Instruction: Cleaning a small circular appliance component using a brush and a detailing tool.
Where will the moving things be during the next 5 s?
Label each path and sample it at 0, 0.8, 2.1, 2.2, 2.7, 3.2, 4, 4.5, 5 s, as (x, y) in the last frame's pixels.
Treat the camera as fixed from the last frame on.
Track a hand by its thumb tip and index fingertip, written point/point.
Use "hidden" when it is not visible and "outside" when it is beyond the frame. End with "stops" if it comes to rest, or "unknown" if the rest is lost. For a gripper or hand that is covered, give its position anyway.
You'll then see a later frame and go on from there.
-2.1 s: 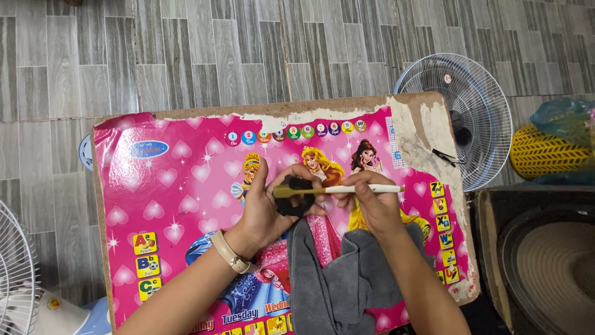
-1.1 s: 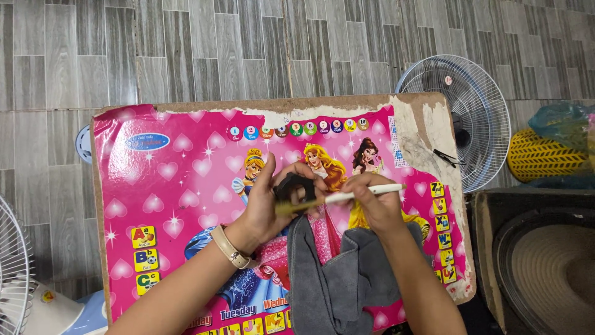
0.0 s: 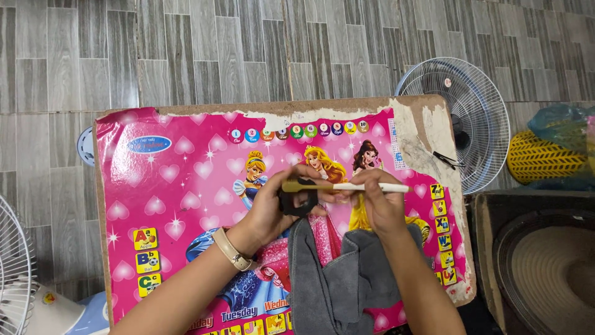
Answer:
white and gold toothbrush: (346, 187) (352, 178) (343, 196) (344, 190) (334, 195) (329, 196) (337, 189) (334, 201) (334, 203)
left hand: (285, 161)/(317, 174) (282, 164)/(315, 152) (288, 169)/(320, 172) (287, 170)/(321, 172) (287, 173)/(315, 175) (285, 175)/(312, 177) stops
right hand: (366, 181)/(353, 186) (378, 168)/(363, 172) (355, 188)/(349, 188) (354, 186)/(349, 184) (344, 188)/(334, 192) (339, 189)/(329, 192) (347, 183)/(343, 186) (342, 188)/(341, 192) (339, 192)/(338, 194)

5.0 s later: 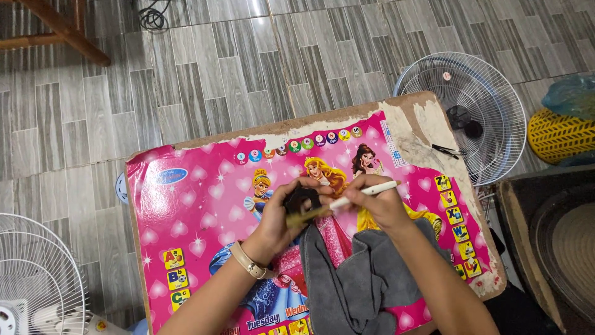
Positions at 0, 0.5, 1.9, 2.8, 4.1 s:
white and gold toothbrush: (343, 200) (343, 189) (342, 194) (345, 215) (349, 199)
left hand: (290, 180)/(315, 180) (291, 180)/(314, 181) (275, 185)/(305, 165) (270, 175)/(304, 179) (287, 190)/(305, 204)
right hand: (346, 189)/(346, 192) (349, 185)/(347, 188) (362, 177)/(350, 184) (346, 186)/(344, 200) (368, 176)/(361, 189)

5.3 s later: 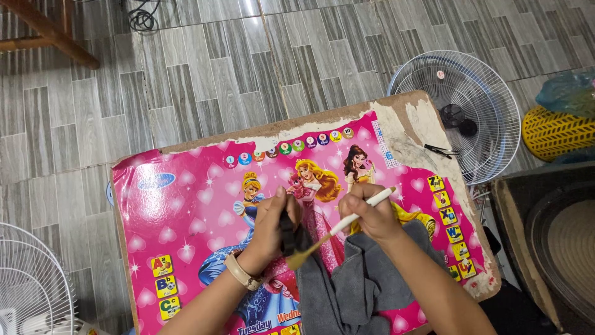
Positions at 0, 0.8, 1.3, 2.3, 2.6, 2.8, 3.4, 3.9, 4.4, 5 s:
black plastic ring nut: (287, 231) (291, 232) (294, 234) (316, 206) (291, 216) (282, 220) (282, 219) (287, 231) (293, 235) (294, 221)
white and gold toothbrush: (341, 225) (344, 218) (346, 204) (350, 191) (350, 208) (351, 212) (342, 226) (352, 238) (346, 216) (359, 196)
left hand: (277, 186)/(291, 225) (283, 188)/(296, 225) (267, 189)/(309, 201) (304, 193)/(317, 188) (271, 179)/(304, 199) (267, 179)/(293, 212) (269, 178)/(292, 218) (278, 184)/(293, 224) (287, 192)/(298, 230) (293, 206)/(306, 206)
right hand: (350, 198)/(353, 212) (357, 189)/(352, 209) (379, 218)/(336, 211) (330, 214)/(335, 206) (397, 210)/(344, 203) (374, 198)/(363, 210) (355, 218)/(352, 227) (361, 215)/(362, 231) (361, 195)/(363, 212) (375, 173)/(375, 192)

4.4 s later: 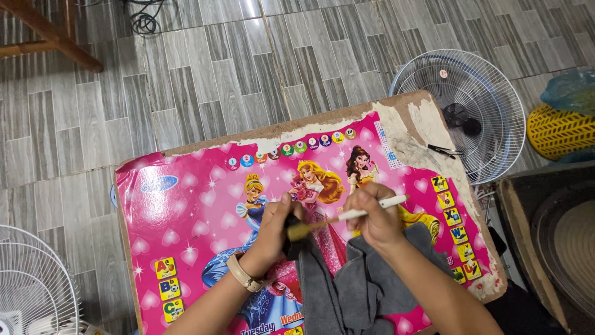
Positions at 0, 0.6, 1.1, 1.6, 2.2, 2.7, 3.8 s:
black plastic ring nut: (294, 235) (295, 222) (307, 240) (307, 241) (304, 228) (302, 207) (521, 153)
white and gold toothbrush: (348, 216) (360, 196) (356, 211) (360, 213) (362, 197) (363, 214) (538, 178)
left hand: (287, 193)/(299, 231) (293, 206)/(307, 206) (320, 260)/(318, 235) (318, 262)/(318, 237) (308, 211)/(313, 214) (299, 195)/(309, 190) (51, 329)/(73, 307)
right hand: (362, 194)/(364, 211) (376, 172)/(376, 191) (375, 175)/(370, 200) (370, 175)/(370, 201) (377, 166)/(376, 190) (362, 172)/(369, 197) (536, 161)/(531, 161)

